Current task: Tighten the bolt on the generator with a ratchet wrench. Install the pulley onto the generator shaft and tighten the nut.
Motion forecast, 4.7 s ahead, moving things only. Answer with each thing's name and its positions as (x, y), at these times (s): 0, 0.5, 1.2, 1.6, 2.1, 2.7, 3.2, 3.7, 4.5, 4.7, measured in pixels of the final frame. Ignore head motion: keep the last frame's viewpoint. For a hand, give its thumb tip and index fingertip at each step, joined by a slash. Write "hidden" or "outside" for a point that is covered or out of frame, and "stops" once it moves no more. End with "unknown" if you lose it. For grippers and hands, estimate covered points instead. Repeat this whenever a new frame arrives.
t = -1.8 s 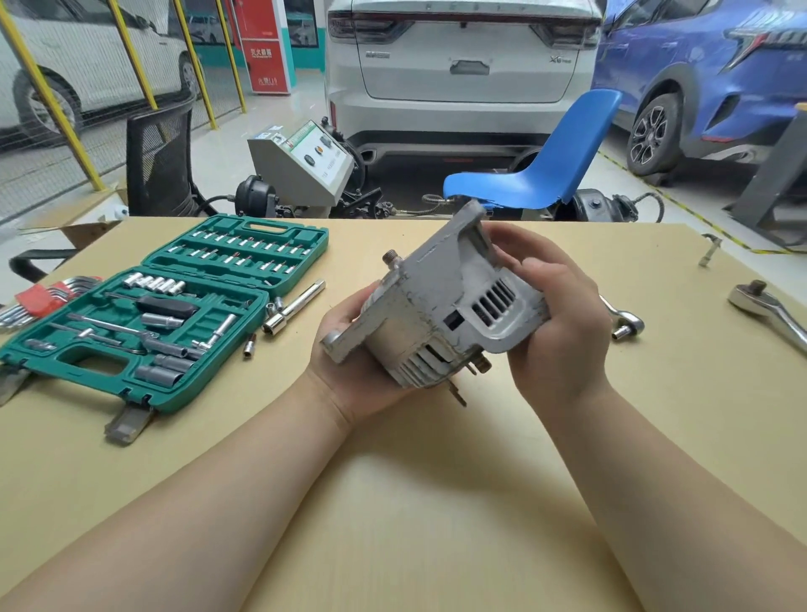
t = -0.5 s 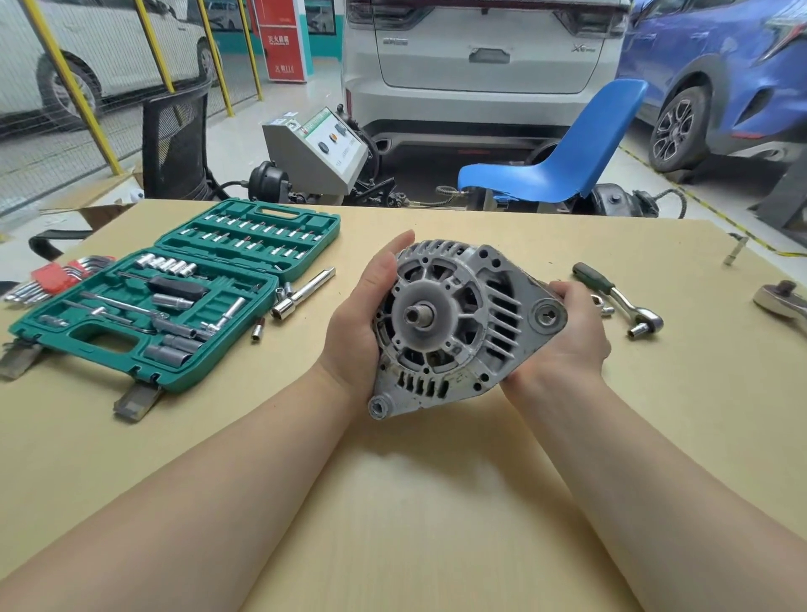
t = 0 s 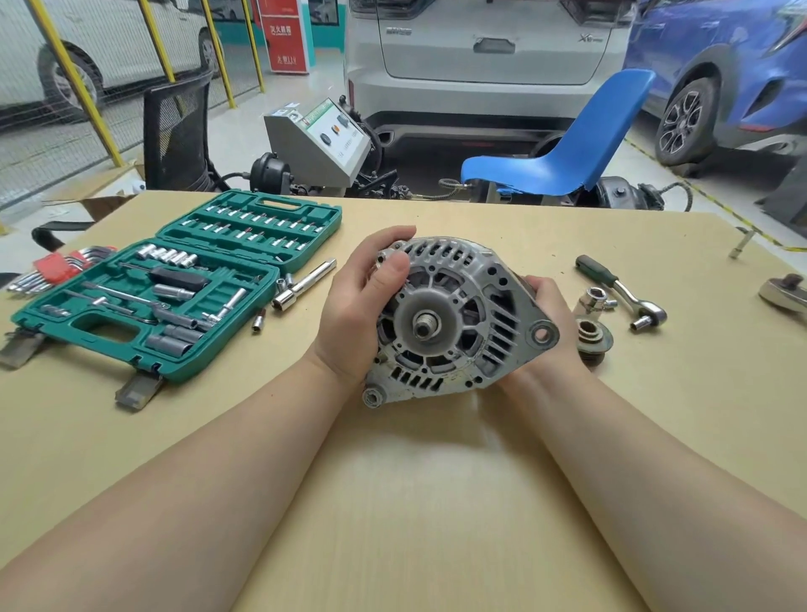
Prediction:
silver alternator (generator): (451, 321) (447, 318) (432, 313) (429, 311) (436, 308) (438, 308) (437, 306) (421, 303) stops
black grooved pulley: (591, 341) (591, 341) (591, 341) (591, 341) (591, 341) (577, 340) (535, 257) (464, 310) (492, 302) (469, 291)
left hand: (403, 253)/(410, 237) (412, 258)/(410, 235) (398, 254)/(401, 234) (403, 252)/(401, 225) (416, 251)/(402, 225) (418, 255)/(405, 226) (420, 254)/(405, 226) (419, 255)/(405, 227) (504, 329)/(483, 254) (487, 317)/(464, 241)
right hand: (505, 281)/(501, 279) (506, 281)/(497, 283) (507, 263)/(485, 277) (505, 256)/(472, 270) (551, 299)/(574, 300) (568, 342)/(558, 312) (563, 235)/(496, 247) (487, 293)/(417, 289) (522, 253)/(472, 264) (477, 298)/(473, 238)

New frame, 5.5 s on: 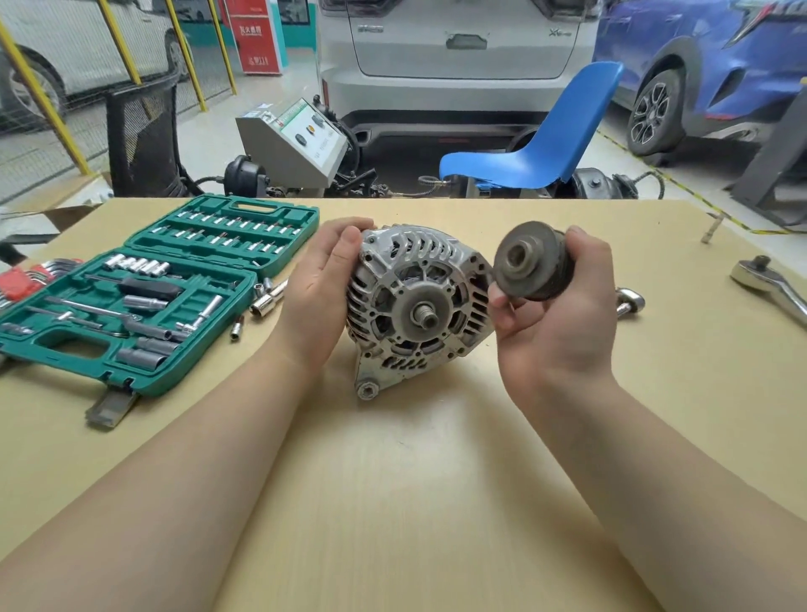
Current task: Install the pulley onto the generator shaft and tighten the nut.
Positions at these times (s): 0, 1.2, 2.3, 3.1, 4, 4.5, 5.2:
silver alternator (generator): (416, 303) (454, 291) (441, 301) (441, 317) (429, 320) stops
black grooved pulley: (532, 261) (545, 280) (527, 291) (503, 290) (484, 292) (495, 298) (493, 298)
left hand: (355, 231)/(375, 233) (453, 271)/(447, 235) (502, 241)/(506, 232) (479, 226)/(463, 239) (478, 222)/(462, 244) (508, 223)/(462, 245) (523, 305)/(462, 248)
right hand: (553, 235)/(527, 249) (573, 245)/(556, 270) (548, 253)/(526, 278) (520, 258)/(497, 279) (496, 258)/(482, 277) (490, 244)/(485, 277) (494, 255)/(489, 318)

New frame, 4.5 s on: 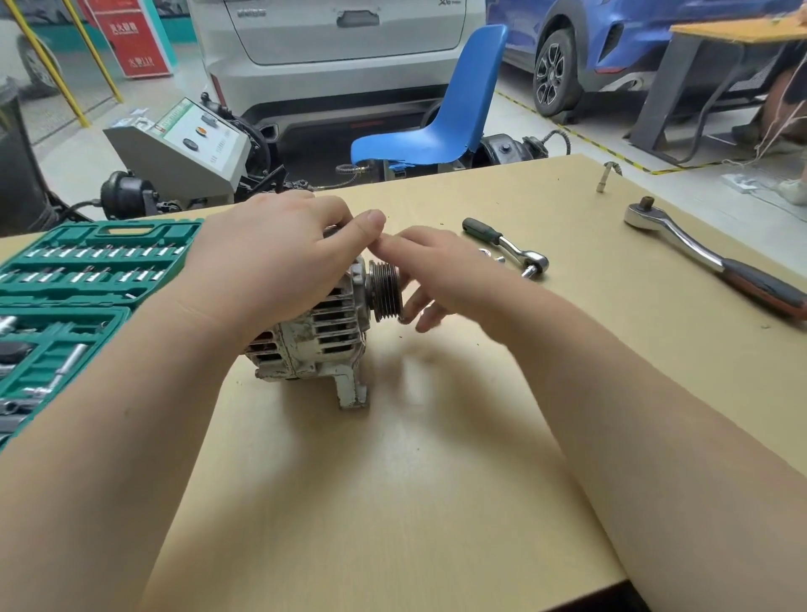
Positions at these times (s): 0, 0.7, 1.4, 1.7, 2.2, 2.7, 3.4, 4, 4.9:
silver alternator (generator): (315, 326) (314, 333) (281, 330) (276, 333) (283, 328) (282, 326) (273, 333) (268, 330) (267, 330)
black grooved pulley: (385, 290) (378, 291) (356, 314) (355, 313) (357, 306) (356, 305) (333, 326) (332, 325) (324, 323)
silver hex nut: hidden hidden (427, 312) (399, 280) (375, 285) (374, 288) (376, 296) (377, 303) hidden
left hand: (377, 207)/(345, 237) (412, 292)/(346, 241) (359, 325)/(374, 271) (365, 322)/(372, 270) (365, 308)/(368, 262) (363, 300)/(366, 258) (319, 284)/(332, 266) (316, 288)/(328, 274) (326, 288)/(334, 276)
right hand: (367, 233)/(379, 267) (378, 244)/(393, 309) (424, 315)/(428, 307) (402, 287)/(400, 285) (377, 300)/(381, 286) (377, 304)/(379, 288) (382, 297)/(395, 304) (371, 309)/(380, 302) (318, 337)/(331, 346)

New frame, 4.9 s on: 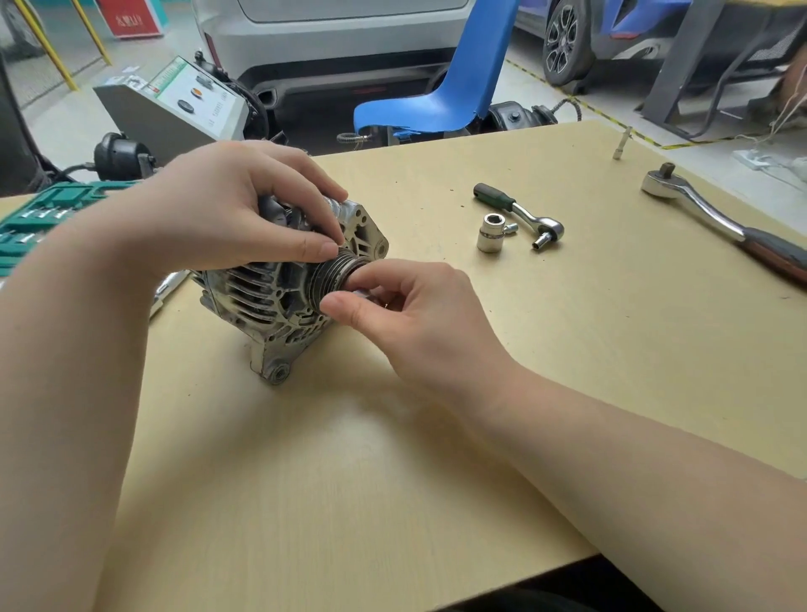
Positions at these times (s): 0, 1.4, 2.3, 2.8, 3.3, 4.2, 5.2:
black grooved pulley: (337, 281) (355, 271) stops
left hand: (339, 244)/(347, 233) (372, 233)/(373, 226) stops
right hand: (331, 296)/(343, 306) (371, 277)/(387, 254) (377, 275)/(370, 261) (376, 275)/(372, 266) (374, 275)/(364, 257) (370, 267)/(378, 288) (369, 266)/(374, 266)

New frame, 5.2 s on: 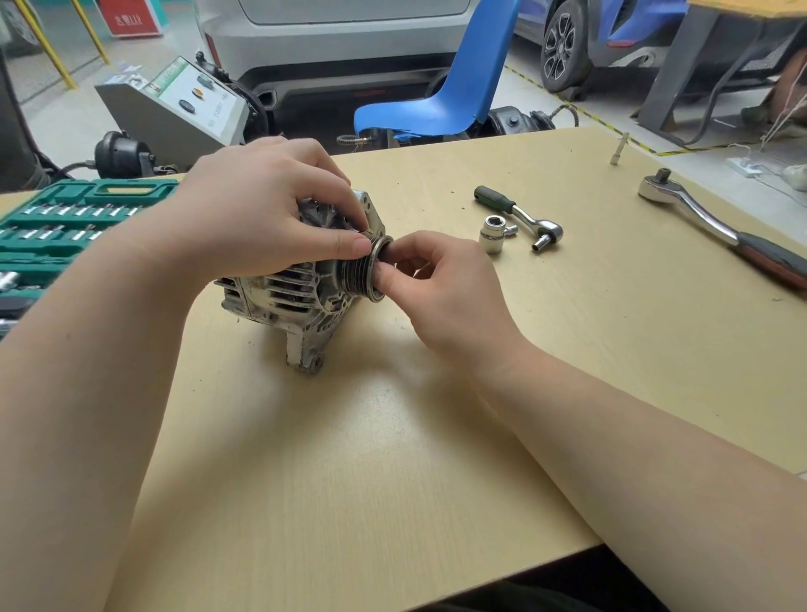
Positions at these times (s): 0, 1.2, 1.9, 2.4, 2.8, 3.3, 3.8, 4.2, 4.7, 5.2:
large chrome socket: (492, 233) (492, 233) (486, 241) (433, 262) (397, 266) (398, 275) (399, 272) (392, 274) stops
left hand: (381, 229)/(373, 225) (378, 232)/(373, 223) (378, 230)/(376, 223) (376, 233)/(389, 221) (367, 233)/(379, 223) (376, 233)/(386, 222) stops
right hand: (374, 265)/(378, 265) (376, 269)/(375, 270) (479, 202)/(472, 194) (431, 251)/(443, 258) (403, 276)/(422, 267) (397, 289)/(415, 276) (386, 285)/(406, 275) (387, 258)/(398, 283) (385, 291)/(395, 276) (374, 290)/(401, 280)

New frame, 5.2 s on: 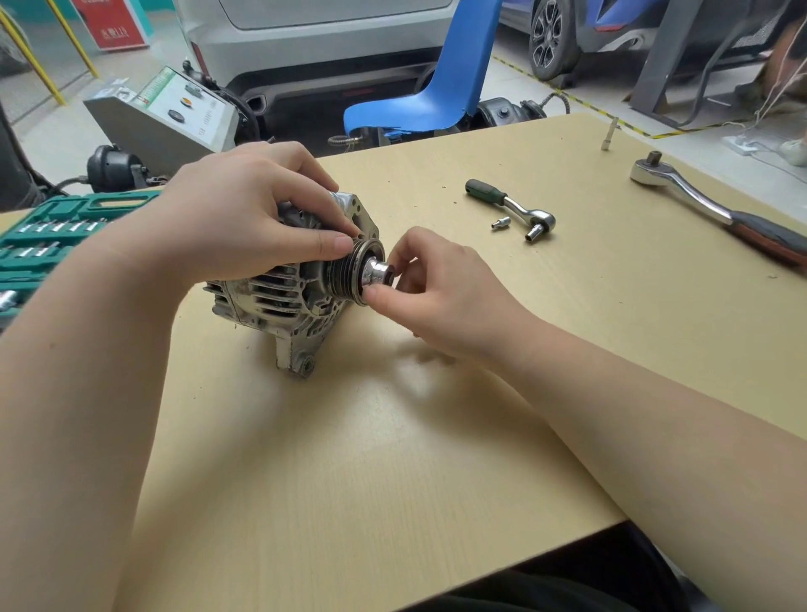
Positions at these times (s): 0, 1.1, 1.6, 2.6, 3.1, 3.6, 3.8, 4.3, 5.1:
left hand: (363, 230)/(375, 217) (363, 228)/(368, 224) (361, 230)/(365, 227) stops
right hand: (367, 289)/(394, 278) (379, 246)/(387, 310) (381, 242)/(382, 309) (368, 261)/(390, 287) (369, 266)/(390, 285) (367, 269)/(386, 293) (375, 245)/(380, 311) (371, 252)/(384, 302) (370, 292)/(397, 280)

